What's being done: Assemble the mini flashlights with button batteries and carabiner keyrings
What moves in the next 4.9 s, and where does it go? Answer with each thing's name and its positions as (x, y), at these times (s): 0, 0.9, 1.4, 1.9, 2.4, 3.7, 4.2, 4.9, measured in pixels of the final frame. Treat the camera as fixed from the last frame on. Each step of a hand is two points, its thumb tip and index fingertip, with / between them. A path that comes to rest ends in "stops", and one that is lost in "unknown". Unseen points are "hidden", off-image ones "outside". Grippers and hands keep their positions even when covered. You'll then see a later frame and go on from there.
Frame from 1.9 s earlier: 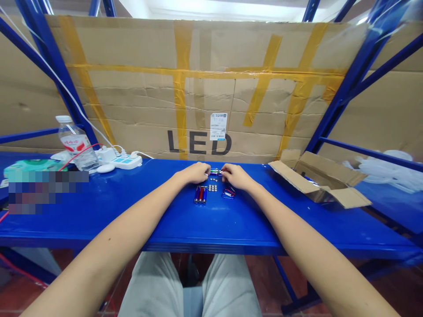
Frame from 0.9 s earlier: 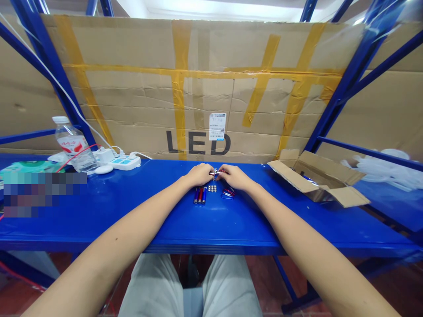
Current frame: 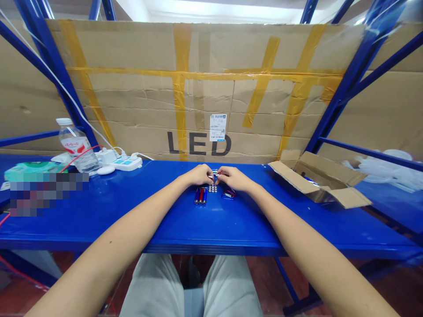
red mini flashlight body: (210, 176) (197, 184) (190, 188) (192, 196) stops
red carabiner keyring: (221, 173) (226, 167) (226, 168) (226, 168) (226, 169) (218, 165) stops
left hand: (212, 184)/(212, 183) (197, 178)/(196, 179) (193, 187)/(193, 184) (192, 190)/(196, 189) (196, 194)/(196, 188) (214, 169)/(215, 168) (216, 171)/(219, 170) (218, 171)/(222, 169)
right hand: (218, 176)/(218, 178) (222, 170)/(222, 174) (222, 172)/(222, 175) (223, 172)/(222, 176) (222, 173)/(222, 177) (217, 170)/(211, 168) (218, 169)/(216, 170) (218, 171)/(217, 168)

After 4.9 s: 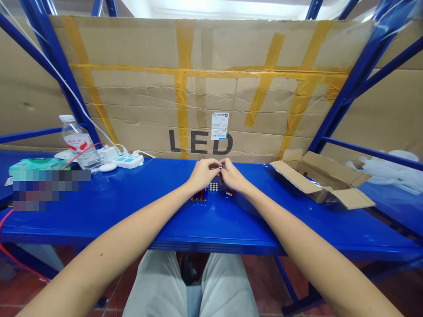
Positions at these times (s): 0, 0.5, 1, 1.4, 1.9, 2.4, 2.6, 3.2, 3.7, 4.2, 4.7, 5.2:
red carabiner keyring: (221, 166) (235, 165) (238, 182) (235, 186) stops
red carabiner keyring: hidden hidden (224, 174) (224, 174) (224, 174) (224, 174) (224, 174) (224, 174) (225, 173) (224, 172) (227, 166) (225, 166)
left hand: (219, 170)/(223, 168) (207, 166)/(211, 165) (193, 177)/(194, 178) (194, 181)/(193, 182) (193, 184)/(194, 186) (196, 184)/(195, 185) (199, 177)/(197, 177) (195, 192)/(196, 184) (212, 170)/(214, 171) (216, 174)/(214, 175) (222, 170)/(223, 170) (219, 171)/(219, 172)
right hand: (220, 169)/(219, 167) (232, 172)/(232, 167) (240, 185)/(239, 182) (240, 185)/(235, 185) (238, 185)/(233, 183) (239, 183)/(233, 181) (238, 177)/(233, 177) (237, 177)/(232, 178) (230, 171)/(223, 172) (224, 174)/(219, 174) (222, 170)/(222, 169) (221, 170)/(223, 170)

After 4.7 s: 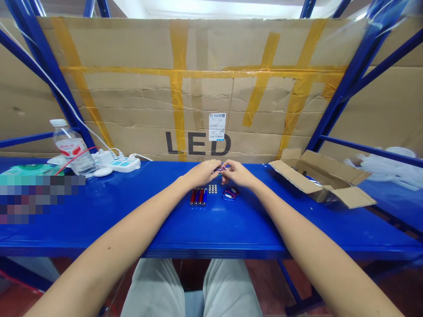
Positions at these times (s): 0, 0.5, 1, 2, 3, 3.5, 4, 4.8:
blue mini flashlight body: (215, 171) (214, 172) hidden hidden hidden (178, 189) (178, 193) (180, 196)
left hand: (221, 172)/(221, 172) (218, 173)/(217, 174) (215, 194)/(218, 197) (212, 195)/(214, 199) (210, 171)/(211, 171) (191, 188)/(186, 186) (186, 190)/(185, 188) (184, 192)/(184, 189)

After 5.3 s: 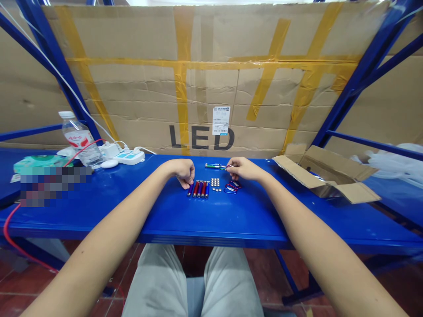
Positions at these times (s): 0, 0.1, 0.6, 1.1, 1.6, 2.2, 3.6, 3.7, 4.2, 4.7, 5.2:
red carabiner keyring: (231, 166) (231, 166) (230, 166) (226, 162) (222, 162) (220, 163) (245, 175) (244, 176) (243, 178) (241, 182) (241, 183)
left hand: (191, 185)/(194, 180) (191, 185)/(194, 180) (193, 186)/(194, 180) (207, 168)/(207, 165) (217, 166)/(218, 166) (217, 161)/(218, 159) (194, 166)/(194, 167) (193, 170)/(192, 170) (192, 175)/(190, 173) (194, 174)/(191, 175) (190, 178)/(192, 179)
right hand: (226, 170)/(228, 170) (226, 171)/(228, 171) (225, 171)/(228, 171) (221, 167)/(224, 167) (218, 166)/(222, 163) (219, 161)/(221, 160) (243, 176)/(247, 180) (244, 178)/(250, 180) (246, 179)/(242, 179) (246, 181)/(242, 182) (248, 176)/(243, 177)

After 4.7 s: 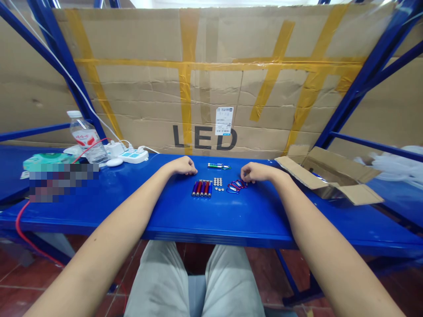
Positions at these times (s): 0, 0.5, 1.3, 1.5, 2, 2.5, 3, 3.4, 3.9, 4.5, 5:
left hand: (197, 174)/(194, 174) (193, 177)/(195, 178) (197, 179)/(196, 180) (202, 169)/(202, 170) (216, 186)/(219, 191) (210, 183)/(215, 191) (210, 181)/(211, 191) (208, 178)/(213, 187) (209, 173)/(214, 182) stops
right hand: (248, 181)/(245, 182) (250, 176)/(246, 177) (250, 176)/(245, 177) (247, 173)/(242, 174) (227, 189)/(223, 190) (232, 188)/(221, 192) (230, 189)/(220, 193) (230, 188)/(219, 193) (224, 188)/(219, 190) stops

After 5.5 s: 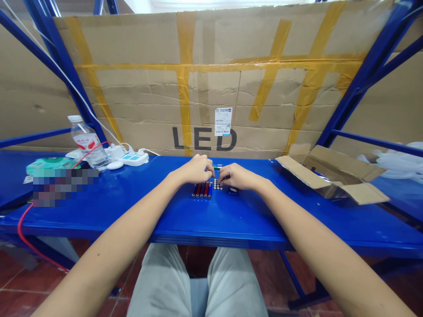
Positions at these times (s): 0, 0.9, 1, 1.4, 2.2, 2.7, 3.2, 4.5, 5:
left hand: (208, 172)/(213, 180) (209, 166)/(212, 168) (209, 165)/(212, 168) (209, 166)/(212, 168) (215, 168)/(214, 167) (225, 164)/(226, 162) (225, 168)/(225, 168) (214, 173)/(215, 177) (218, 171)/(214, 174)
right hand: (223, 183)/(218, 187) (226, 192)/(223, 193) (225, 191)/(223, 193) (228, 188)/(225, 190) (230, 169)/(227, 168) (225, 167)/(224, 168) (226, 168)/(230, 172) stops

